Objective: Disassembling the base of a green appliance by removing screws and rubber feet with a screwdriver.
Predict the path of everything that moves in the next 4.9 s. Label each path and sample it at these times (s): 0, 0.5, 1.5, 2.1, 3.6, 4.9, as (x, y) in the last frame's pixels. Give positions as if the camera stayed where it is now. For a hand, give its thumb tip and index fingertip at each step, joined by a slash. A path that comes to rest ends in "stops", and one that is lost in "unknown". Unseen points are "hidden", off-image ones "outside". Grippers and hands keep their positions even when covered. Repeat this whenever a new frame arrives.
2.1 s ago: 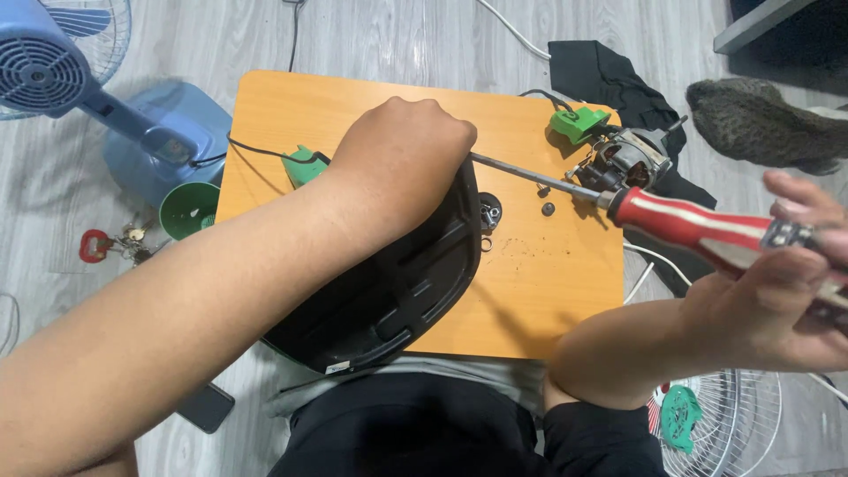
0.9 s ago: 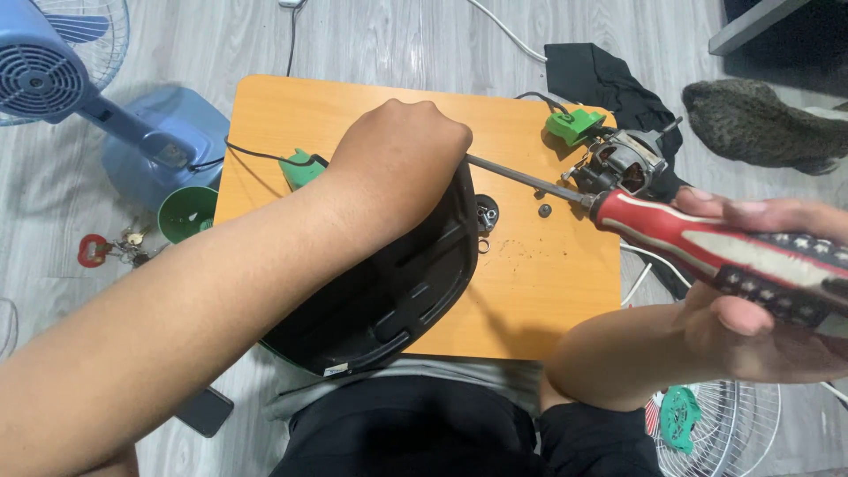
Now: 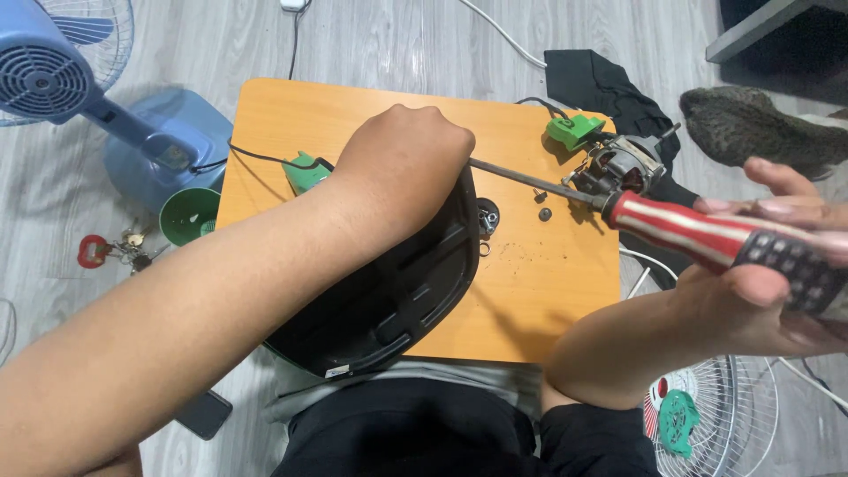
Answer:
right hand: (748, 290)/(840, 227) (707, 285)/(816, 256) (720, 252)/(818, 228) (714, 289)/(820, 216) (700, 244)/(837, 244) (705, 226)/(845, 246)

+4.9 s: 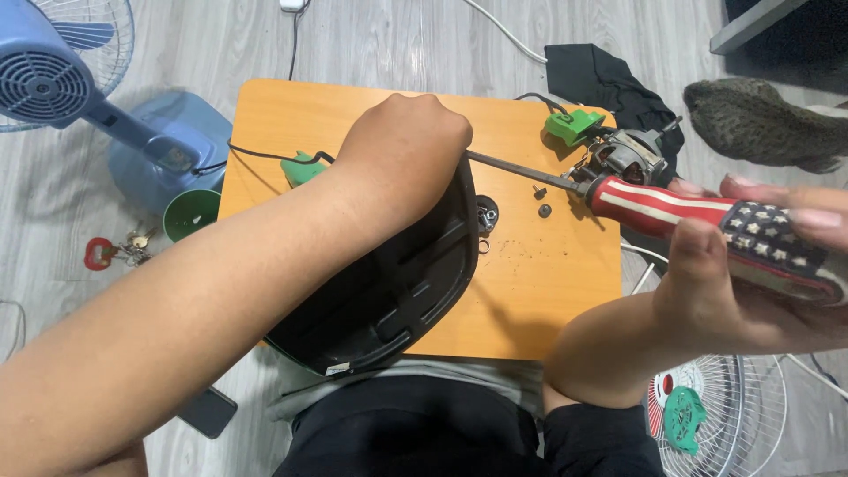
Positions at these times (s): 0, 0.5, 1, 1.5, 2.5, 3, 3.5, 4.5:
flag-patterned screwdriver: (649, 209) (653, 207) (655, 202) (650, 206) (714, 214) (721, 187) (672, 165) (642, 144)
green and black fan base: (370, 265) (370, 265) (370, 267) (370, 265) (372, 258) (353, 255) stops
left hand: (434, 146)/(432, 150) (433, 147)/(432, 151) (435, 149)/(433, 152) (431, 148)/(432, 151) (434, 147)/(443, 145) (353, 209)/(396, 118) (305, 266)/(328, 174) (323, 290)/(313, 276)
right hand: (702, 217)/(843, 232) (717, 202)/outside (688, 240)/(844, 218) (683, 213)/outside (840, 238)/outside (795, 119)/(839, 109) (694, 120)/(741, 99) (653, 95)/(695, 76)

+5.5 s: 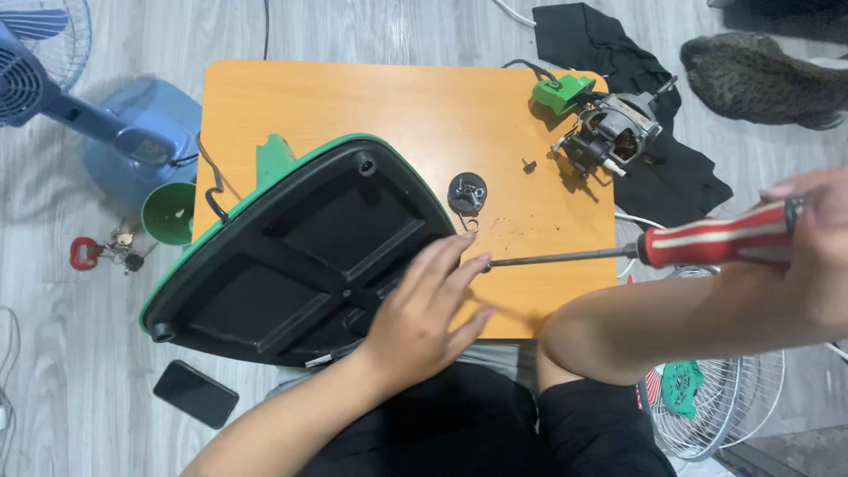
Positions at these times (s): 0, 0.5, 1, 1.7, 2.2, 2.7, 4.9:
flag-patterned screwdriver: (669, 246) (666, 268) (741, 356) (692, 366) (626, 424) (604, 396) (741, 214)
green and black fan base: (307, 254) (307, 254) (307, 254) (307, 254) (307, 254) (307, 254) (314, 271)
black rubber foot with screw: (485, 264) (471, 270) (354, 298) (365, 322) (355, 322) (297, 316) (508, 144)
left hand: (492, 307)/(482, 253) (467, 289)/(475, 277) (327, 314)/(333, 293) (324, 350)/(332, 326) (316, 355)/(316, 328) (264, 356)/(249, 328) (229, 293)/(184, 221)
right hand: (808, 207)/(789, 212) (802, 229)/(787, 197) (825, 338)/(830, 349) (778, 321)/(781, 325) (771, 457)/(778, 453) (762, 459)/(742, 421) outside

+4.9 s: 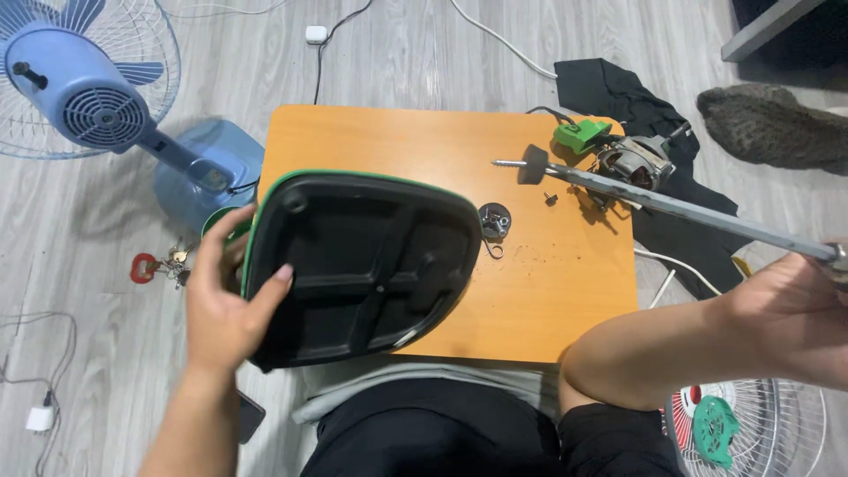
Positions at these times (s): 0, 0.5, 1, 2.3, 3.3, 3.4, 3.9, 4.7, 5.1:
flag-patterned screwdriver: (755, 232) (739, 261) (648, 260) (596, 257) (581, 280) (580, 285) (570, 304) (572, 318) (570, 314)
green and black fan base: (355, 268) (337, 269) (338, 264) (350, 268) (355, 268) stops
black rubber foot with screw: (533, 164) (503, 187) (478, 205) (448, 196) (437, 183) (438, 183) (442, 186) hidden hidden
left hand: (283, 279)/(254, 215) (285, 329)/(251, 290) (271, 364)/(209, 295) (391, 200)/(421, 163) (409, 201)/(416, 172) (408, 201)/(415, 173) (408, 189)/(404, 184) (419, 190)/(417, 185) (425, 198)/(431, 193)
right hand: outside (840, 309)/(847, 273) (757, 290)/(775, 263) (692, 288)/(708, 268) (646, 322)/(668, 313) (645, 335)/(689, 326) (631, 389)/(664, 363) (631, 408)/(653, 354) (613, 381)/(643, 372)

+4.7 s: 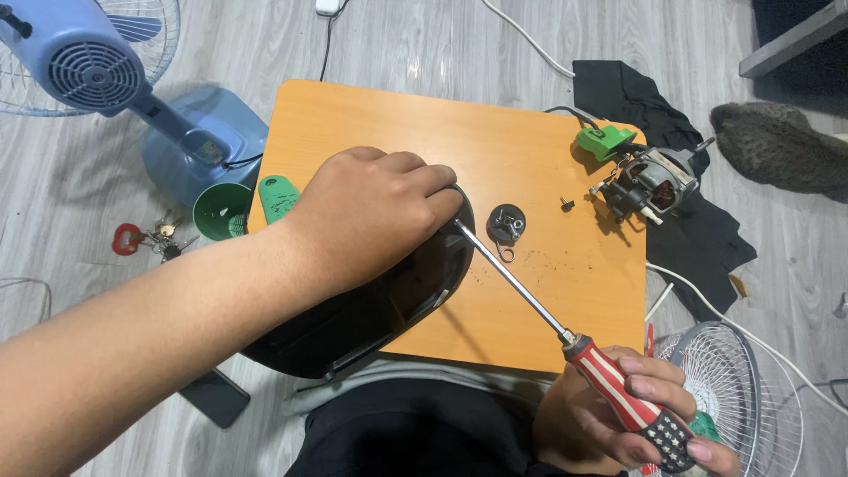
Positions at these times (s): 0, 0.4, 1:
left hand: (432, 205)/(430, 198) (438, 213)/(445, 208) (433, 205)/(435, 203)
right hand: (637, 456)/(665, 402) (620, 426)/(657, 426) (629, 394)/(707, 434)

